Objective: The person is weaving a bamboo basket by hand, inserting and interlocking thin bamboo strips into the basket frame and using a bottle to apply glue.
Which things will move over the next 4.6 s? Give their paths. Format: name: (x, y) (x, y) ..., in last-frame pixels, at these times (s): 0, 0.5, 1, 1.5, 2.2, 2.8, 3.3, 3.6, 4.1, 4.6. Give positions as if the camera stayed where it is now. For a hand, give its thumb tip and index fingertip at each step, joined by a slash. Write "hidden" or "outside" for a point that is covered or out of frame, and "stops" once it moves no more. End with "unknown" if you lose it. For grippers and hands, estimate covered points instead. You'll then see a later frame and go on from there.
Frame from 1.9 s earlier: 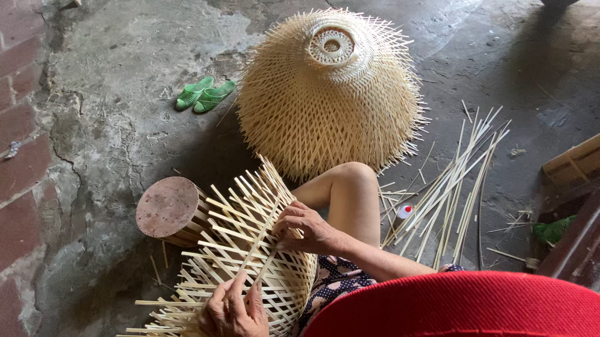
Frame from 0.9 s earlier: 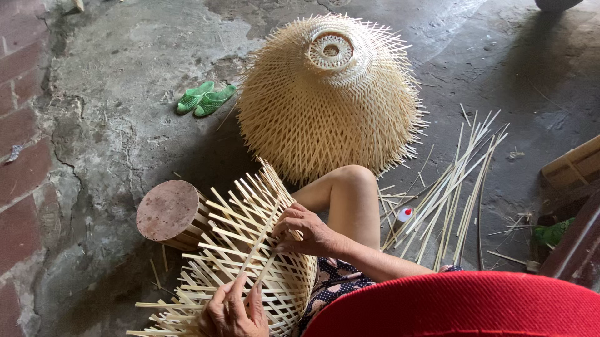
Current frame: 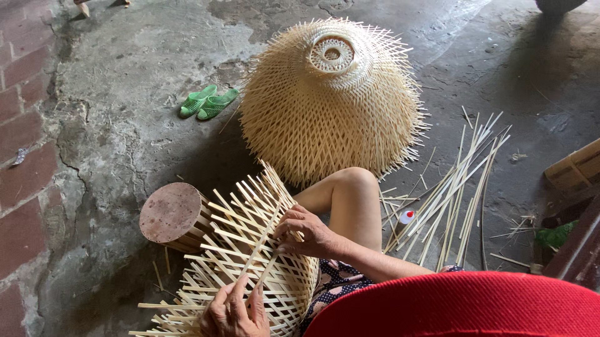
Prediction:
left hand: (259, 290)/(245, 276) (257, 289)/(242, 277) (259, 289)/(242, 276) (261, 289)/(243, 276) (251, 286)/(238, 273) (253, 284)/(239, 272) (255, 280)/(239, 264) (255, 285)/(237, 273) (256, 288)/(238, 277) (254, 295)/(237, 284)
right hand: (277, 254)/(276, 237) (277, 253)/(275, 236) (277, 254)/(276, 236) (278, 255)/(276, 237) (274, 257)/(274, 242) (273, 252)/(273, 236) (272, 240)/(270, 226) (273, 246)/(272, 231) (275, 252)/(274, 235) (276, 259)/(260, 215)

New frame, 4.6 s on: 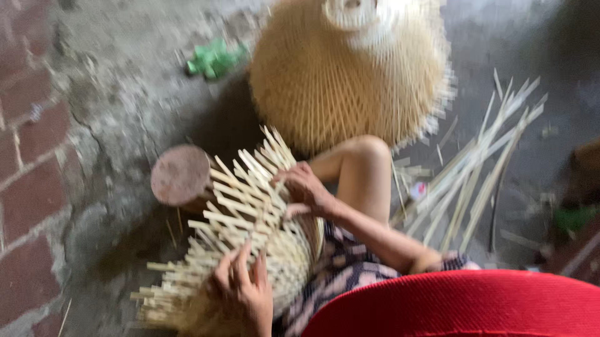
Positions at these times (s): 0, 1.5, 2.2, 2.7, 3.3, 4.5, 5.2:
partly woven bamboo basket: (253, 239) (249, 235) (251, 220) (259, 245) (259, 242) (254, 253) (256, 251)
thin bamboo weaving strip: hidden (271, 203) (289, 192) (276, 227) (267, 233) (278, 234) (273, 235)
left hand: (263, 260)/(248, 250) (264, 242)/(244, 239) (261, 238)/(256, 223) (260, 248)/(245, 242) (264, 256)/(247, 257) (260, 252)/(232, 234) (254, 249)/(234, 236)
right hand: (286, 228)/(272, 184) (285, 193)/(290, 191) (276, 204)/(260, 196) (258, 243)/(242, 218) (250, 249)/(246, 225) (259, 248)/(253, 240) (260, 247)/(256, 242)

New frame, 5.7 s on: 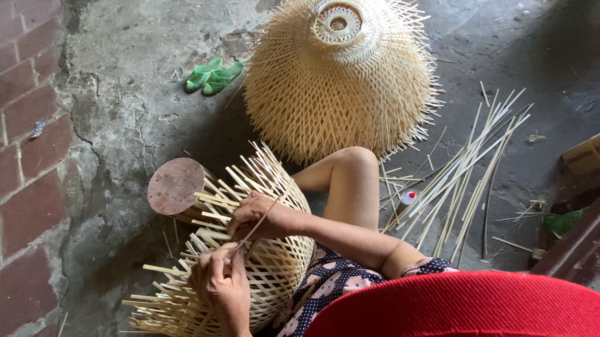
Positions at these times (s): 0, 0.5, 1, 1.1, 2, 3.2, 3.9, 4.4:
thin bamboo weaving strip: (260, 221) (256, 227) (253, 224) (254, 221) (253, 228) (247, 247) (248, 238) hidden
right hand: (241, 241)/(235, 233) (240, 239)/(232, 226) (244, 233)/(238, 228) (242, 229)/(235, 223) (226, 244)/(238, 237) (247, 248)/(246, 240) (250, 235)/(248, 227) (245, 225)/(237, 217)

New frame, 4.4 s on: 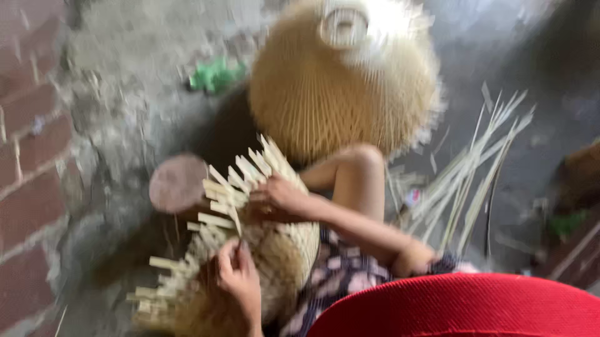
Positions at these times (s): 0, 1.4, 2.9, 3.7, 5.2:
partly woven bamboo basket: (244, 245) (247, 245) (232, 225) (232, 228) (231, 231)
thin bamboo weaving strip: hidden (250, 226) (253, 205) (251, 205) (247, 207)
left hand: (237, 238)/(233, 236) (239, 233)/(235, 234) (260, 227)/(243, 232) (247, 223)/(242, 230) (220, 216)/(215, 218)
right hand: (253, 211)/(246, 202) (256, 216)/(259, 211) (255, 201)/(265, 195) (265, 217)/(257, 205) (261, 228)/(249, 210)

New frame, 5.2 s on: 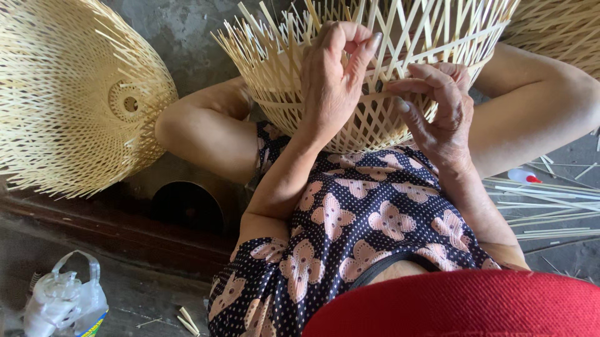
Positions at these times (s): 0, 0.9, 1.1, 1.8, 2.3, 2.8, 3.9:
thin bamboo weaving strip: (412, 60) (418, 58) (417, 59) (410, 65) hidden hidden (461, 60)
left hand: (373, 41)/(364, 39) (373, 58)/(366, 35) (381, 65)/(368, 37) (396, 98)/(382, 59) (392, 95)/(381, 79) (397, 98)/(389, 78) (406, 88)/(403, 56)
right hand: (395, 99)/(413, 67) (411, 92)/(442, 59) (411, 94)/(432, 64) (434, 64)/(462, 60) (400, 61)/(410, 46) (393, 59)/(404, 38) (424, 48)/(433, 46)

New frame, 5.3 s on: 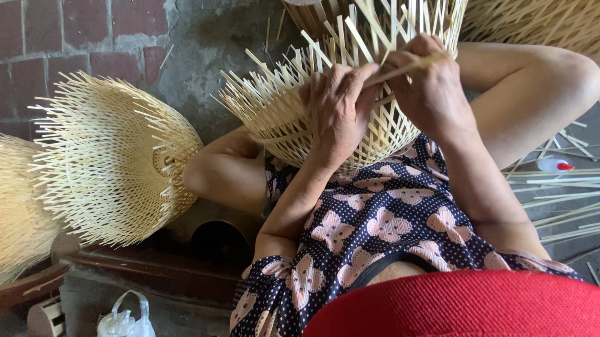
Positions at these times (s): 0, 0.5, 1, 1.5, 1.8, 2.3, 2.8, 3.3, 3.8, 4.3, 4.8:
partly woven bamboo basket: (342, 89) (342, 88) (339, 91) (342, 91) (341, 86) (344, 87) (332, 87) (338, 92) (353, 97) (357, 100) (352, 100)
left hand: (375, 85)/(370, 67) (375, 90)/(366, 72) (378, 85)/(370, 79) (389, 97)/(372, 69) (379, 104)/(371, 85) (385, 108)/(376, 86) (378, 101)/(376, 86) (372, 113)/(340, 88) (315, 133)/(261, 97) (236, 127)/(255, 111) (241, 112)/(248, 103)
right hand: (386, 65)/(386, 60) (378, 72)/(383, 60) (417, 74)/(416, 60) (404, 67)/(420, 66) (414, 59)/(430, 46) (369, 67)/(380, 54) (355, 70)/(362, 59) (496, 29)/(493, 19) (482, 21)/(468, 12) (485, 4)/(455, 1) outside

